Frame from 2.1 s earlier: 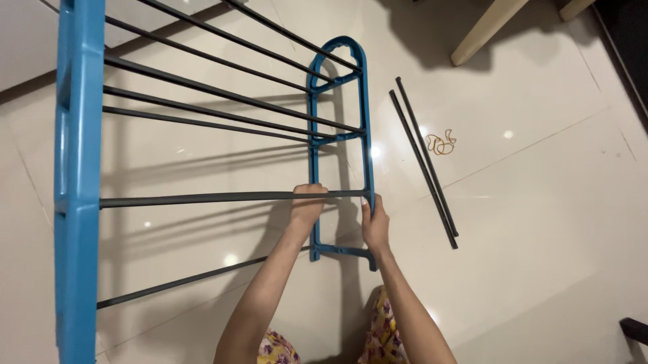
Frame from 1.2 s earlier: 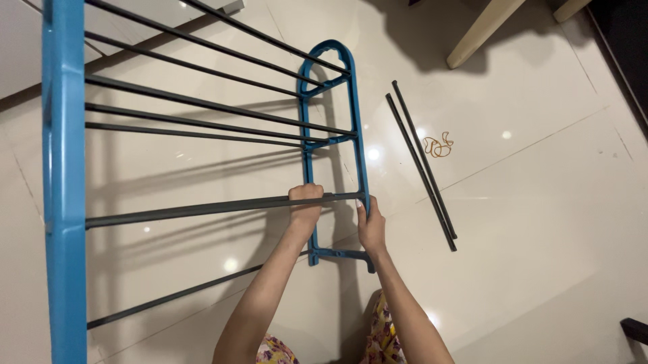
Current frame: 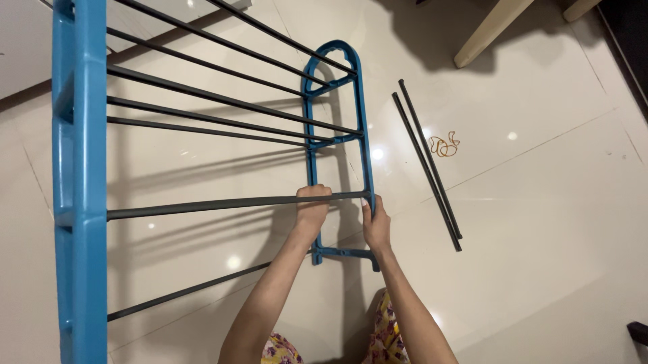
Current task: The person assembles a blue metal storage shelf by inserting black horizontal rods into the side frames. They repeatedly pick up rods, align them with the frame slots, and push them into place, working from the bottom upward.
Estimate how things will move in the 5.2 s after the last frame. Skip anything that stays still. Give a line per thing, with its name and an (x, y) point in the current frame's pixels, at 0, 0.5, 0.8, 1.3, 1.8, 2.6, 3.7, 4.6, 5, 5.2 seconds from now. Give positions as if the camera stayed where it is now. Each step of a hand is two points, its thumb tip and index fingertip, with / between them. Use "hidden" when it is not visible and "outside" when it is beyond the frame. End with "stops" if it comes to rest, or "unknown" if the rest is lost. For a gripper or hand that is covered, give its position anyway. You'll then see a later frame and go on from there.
blue shelf rack with black rods: (233, 147) (230, 148) (233, 146) (224, 152) (225, 148) (226, 154) (227, 155) (211, 165) (225, 153) (231, 152)
black rod: (235, 204) (234, 207) (237, 204) (232, 211) (225, 200) (233, 216) (234, 215) (223, 225) (235, 213) (241, 211)

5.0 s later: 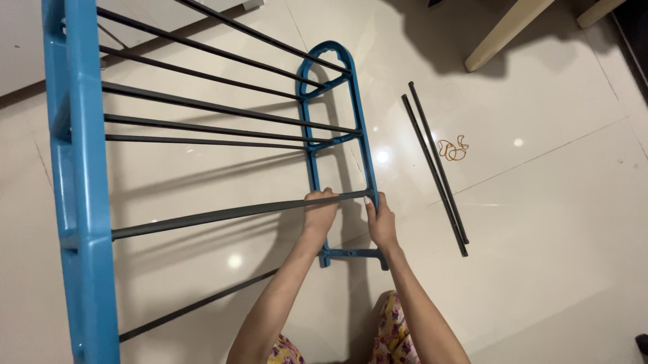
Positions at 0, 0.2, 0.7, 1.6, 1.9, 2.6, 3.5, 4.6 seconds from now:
blue shelf rack with black rods: (233, 154) (239, 153) (245, 142) (233, 142) (243, 143) (234, 153) (242, 191) (244, 184)
black rod: (241, 213) (247, 211) (251, 202) (233, 197) (246, 196) (237, 205) (253, 231) (259, 209)
left hand: (325, 203)/(326, 206) (328, 202)/(328, 206) (330, 200)/(329, 205) (326, 202)/(325, 206) (329, 203)/(327, 206) (332, 202)/(330, 207) (343, 204)/(343, 205) (292, 248)/(300, 228)
right hand: (367, 200)/(369, 198) (366, 200)/(369, 201) (367, 204)/(368, 205) (357, 194)/(364, 204) (358, 195)/(366, 207) (359, 195)/(369, 203) (357, 193)/(371, 197) (363, 181)/(377, 180)

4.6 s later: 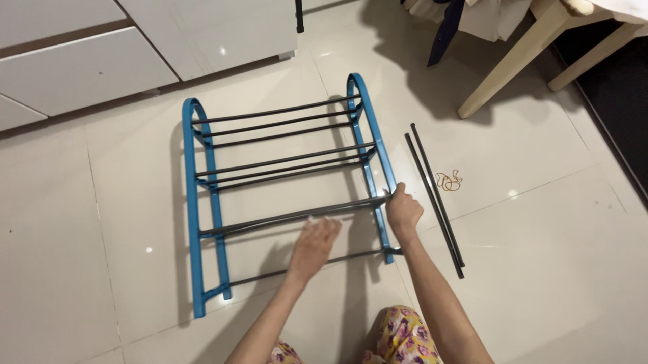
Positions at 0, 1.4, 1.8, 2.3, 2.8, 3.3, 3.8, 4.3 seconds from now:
blue shelf rack with black rods: (289, 187) (299, 188) (305, 180) stops
black rod: (438, 195) (438, 195) (438, 195) (438, 195) (443, 198) (448, 196) (446, 170) (374, 196)
left hand: (326, 239)/(335, 221) (346, 211)/(346, 188) (443, 220)/(447, 199) (445, 230)/(447, 213) (438, 245)/(439, 224) (473, 246)/(467, 221) (422, 199)/(424, 172) (316, 194)/(315, 171)
right hand: (388, 191)/(401, 191) (409, 224)/(417, 215) (427, 254)/(437, 241) (463, 262)/(473, 250) (456, 263)/(463, 257) (465, 254)/(470, 257) (469, 239)/(474, 248) (442, 233)/(451, 236)

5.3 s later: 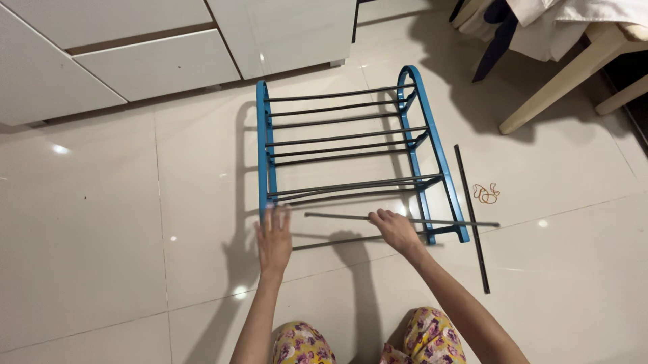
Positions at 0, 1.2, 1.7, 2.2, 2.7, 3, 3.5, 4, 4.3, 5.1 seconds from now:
blue shelf rack with black rods: (352, 162) (376, 142) (375, 138) (373, 136) (372, 137) (370, 137) (373, 136) (374, 138) (374, 137) (366, 130)
black rod: (403, 219) (392, 232) (391, 226) (391, 229) (390, 222) (389, 222) (388, 223) (389, 223) (390, 220) (383, 213)
left hand: (282, 230)/(286, 208) (295, 203)/(287, 180) (290, 195)/(290, 179) (293, 192)/(290, 176) (293, 195)/(290, 177) (292, 194)/(288, 177) (293, 196)/(289, 178) (294, 195)/(291, 178) (294, 194)/(291, 178) (291, 187)/(288, 173)
right hand: (378, 222)/(373, 216) (357, 226)/(348, 217) (346, 224)/(350, 222) (351, 225)/(341, 219) (346, 222)/(340, 217) (347, 225)/(340, 220) (344, 227)/(336, 223) (346, 226)/(343, 220) (345, 224)/(342, 220) (342, 220)/(335, 214)

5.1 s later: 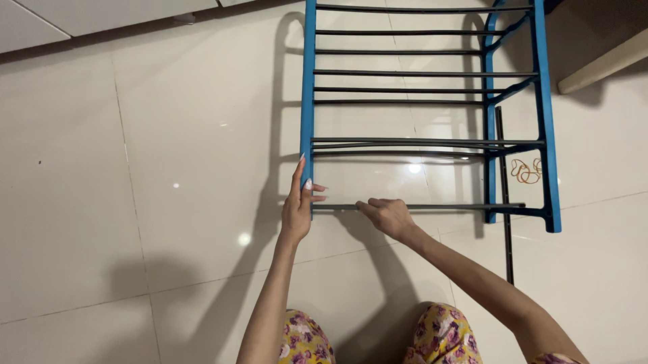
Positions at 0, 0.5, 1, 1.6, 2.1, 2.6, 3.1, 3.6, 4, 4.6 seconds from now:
blue shelf rack with black rods: (415, 103) (416, 104) (425, 108) (461, 125) (456, 122) (451, 122) (448, 125) (444, 126) (450, 121) (449, 119)
black rod: (418, 206) (418, 208) (422, 210) (405, 210) (406, 214) stops
left hand: (308, 178)/(303, 155) (307, 181)/(304, 159) (313, 188)/(308, 163) (396, 219)/(407, 203) (500, 222)/(510, 215) (497, 219)/(506, 214) (498, 219)/(508, 212) (498, 219)/(506, 216) (498, 219)/(510, 215) (496, 220)/(489, 219)
right hand: (366, 210)/(358, 202) (365, 213)/(358, 206) (373, 213)/(360, 203) (549, 212)/(576, 197) (539, 215)/(551, 208) (536, 218)/(546, 210) (535, 217)/(545, 211) (534, 215)/(544, 213) (536, 215)/(544, 213) (532, 218)/(546, 213)

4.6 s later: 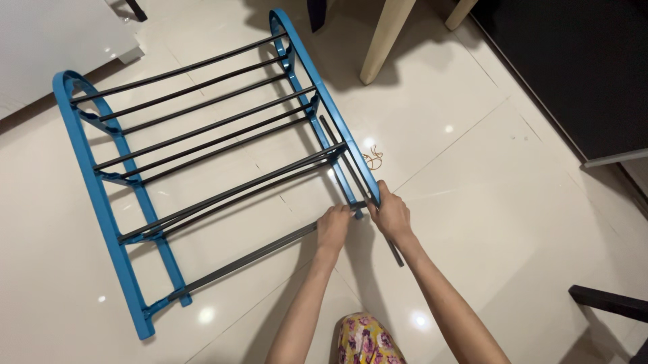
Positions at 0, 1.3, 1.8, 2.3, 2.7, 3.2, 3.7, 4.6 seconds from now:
blue shelf rack with black rods: (221, 167) (220, 164) (215, 162) (210, 172) (210, 172) (210, 172) (206, 170) (217, 165)
black rod: (268, 250) (251, 253) (247, 250) (249, 258) stops
black rod: (361, 190) (361, 190) (361, 190) (361, 187) (363, 180) (288, 189) (265, 232) (269, 249)
left hand: (353, 212)/(348, 214) (336, 224)/(334, 224) (331, 216)/(331, 212) (339, 226)/(338, 200) (354, 219)/(351, 192) (250, 200)/(210, 186) (91, 274)/(103, 256) (135, 298)/(121, 283)
right hand: (370, 202)/(378, 192) (363, 201)/(350, 206) (352, 191)/(343, 198) (380, 232)/(386, 217) (387, 230)/(385, 223) (349, 217)/(348, 209) (281, 241)/(293, 232) (192, 287)/(191, 280)

